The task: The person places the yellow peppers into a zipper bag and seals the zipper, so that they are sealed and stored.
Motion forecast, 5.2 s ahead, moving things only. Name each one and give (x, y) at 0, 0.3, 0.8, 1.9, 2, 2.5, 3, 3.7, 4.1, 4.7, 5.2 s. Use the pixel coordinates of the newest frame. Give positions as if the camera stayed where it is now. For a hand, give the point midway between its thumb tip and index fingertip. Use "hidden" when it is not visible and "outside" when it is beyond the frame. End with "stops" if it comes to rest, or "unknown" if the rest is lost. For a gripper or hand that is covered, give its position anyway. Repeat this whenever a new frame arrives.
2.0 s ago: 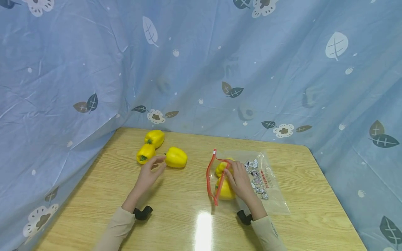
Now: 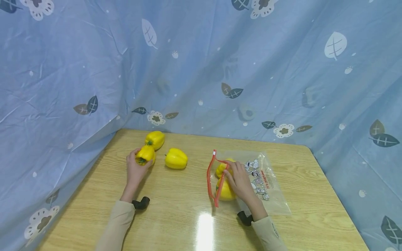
yellow bell pepper: (146, 155) (146, 153) (150, 154) (175, 159) (178, 160) (191, 170) (198, 180) (205, 186) (206, 187) (209, 188) (211, 188)
left hand: (145, 156) (145, 155) (150, 155) (175, 162) (178, 163) (191, 172) (198, 181) (204, 186) (204, 187) (208, 187) (209, 186)

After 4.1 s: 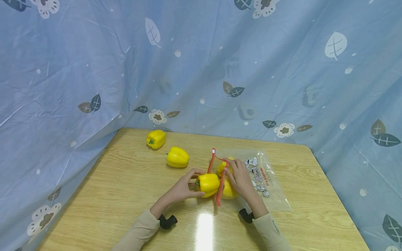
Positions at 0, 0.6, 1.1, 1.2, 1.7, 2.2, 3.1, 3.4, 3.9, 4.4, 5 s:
yellow bell pepper: (208, 185) (211, 186) (213, 186) (213, 186) (215, 187) (219, 186) (228, 190) (229, 189) stops
yellow bell pepper: (229, 190) (229, 191) (231, 192) (231, 192) (234, 193) (239, 193) (252, 189) (254, 190) (256, 189) stops
yellow bell pepper: (225, 167) (225, 167) (225, 167) (225, 167) (225, 167) (225, 167) (225, 167) (232, 168) (236, 166) stops
left hand: (206, 185) (209, 185) (211, 184) (211, 184) (214, 185) (216, 186) (222, 190) (225, 189) (225, 186) stops
right hand: (225, 165) (225, 165) (226, 164) (226, 164) (226, 163) (228, 162) (227, 159) (230, 158) stops

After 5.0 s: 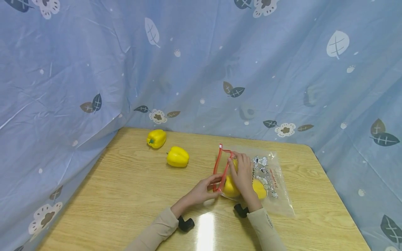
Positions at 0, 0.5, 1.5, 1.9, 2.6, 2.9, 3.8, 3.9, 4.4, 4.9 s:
left hand: (225, 185) (219, 183) (187, 155) (177, 147) (162, 138) (159, 137) (157, 137) stops

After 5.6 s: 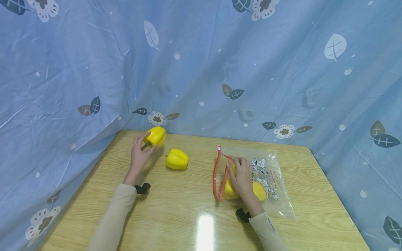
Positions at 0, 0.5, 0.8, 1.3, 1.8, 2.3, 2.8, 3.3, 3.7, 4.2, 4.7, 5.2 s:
yellow bell pepper: (156, 137) (162, 139) (167, 143) (180, 151) (195, 161) (206, 168) (214, 171) (216, 172) (216, 172) (218, 172) (220, 171) (223, 169)
yellow bell pepper: (234, 169) (234, 169) (234, 169) (234, 169) (234, 169) (234, 169) (234, 169) (234, 169) (234, 169) (235, 170) (242, 168) (247, 168)
left hand: (154, 139) (158, 142) (163, 146) (178, 155) (192, 164) (204, 170) (213, 173) (217, 171) (217, 172) (214, 171) (216, 170) (220, 168)

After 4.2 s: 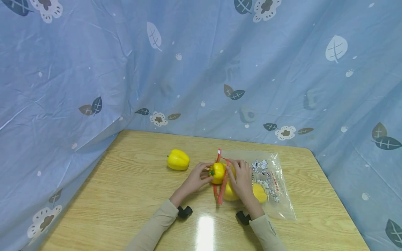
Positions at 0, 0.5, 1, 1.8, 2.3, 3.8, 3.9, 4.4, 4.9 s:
yellow bell pepper: (219, 173) (221, 172) (224, 170) stops
yellow bell pepper: (236, 171) (242, 169) (248, 169) (251, 170) stops
left hand: (215, 172) (217, 170) (220, 169) (222, 168) (213, 165) (180, 155) (179, 155) (176, 159) (176, 160)

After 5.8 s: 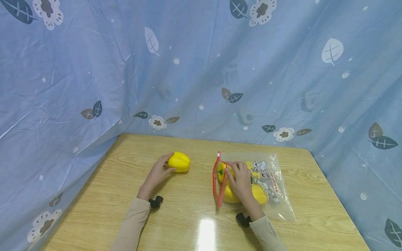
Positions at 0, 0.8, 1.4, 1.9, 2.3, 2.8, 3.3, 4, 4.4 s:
yellow bell pepper: (231, 194) (231, 194) (231, 194) (231, 194) (231, 194) (233, 195) (236, 196) (240, 197) (243, 197)
yellow bell pepper: (179, 162) (188, 167) (199, 174) (209, 179) (211, 180) (215, 180) (218, 180) (220, 180) (223, 182)
yellow bell pepper: (258, 194) (258, 194) (258, 194) (258, 194) (258, 194) (260, 196) (264, 197) (267, 199) (270, 200)
yellow bell pepper: (250, 172) (250, 172) (250, 172) (250, 172) (250, 172) (252, 173) (256, 175) (259, 177) (261, 178)
left hand: (175, 161) (185, 166) (196, 172) (205, 178) (209, 178) (213, 178) (217, 178) (221, 179) (224, 179)

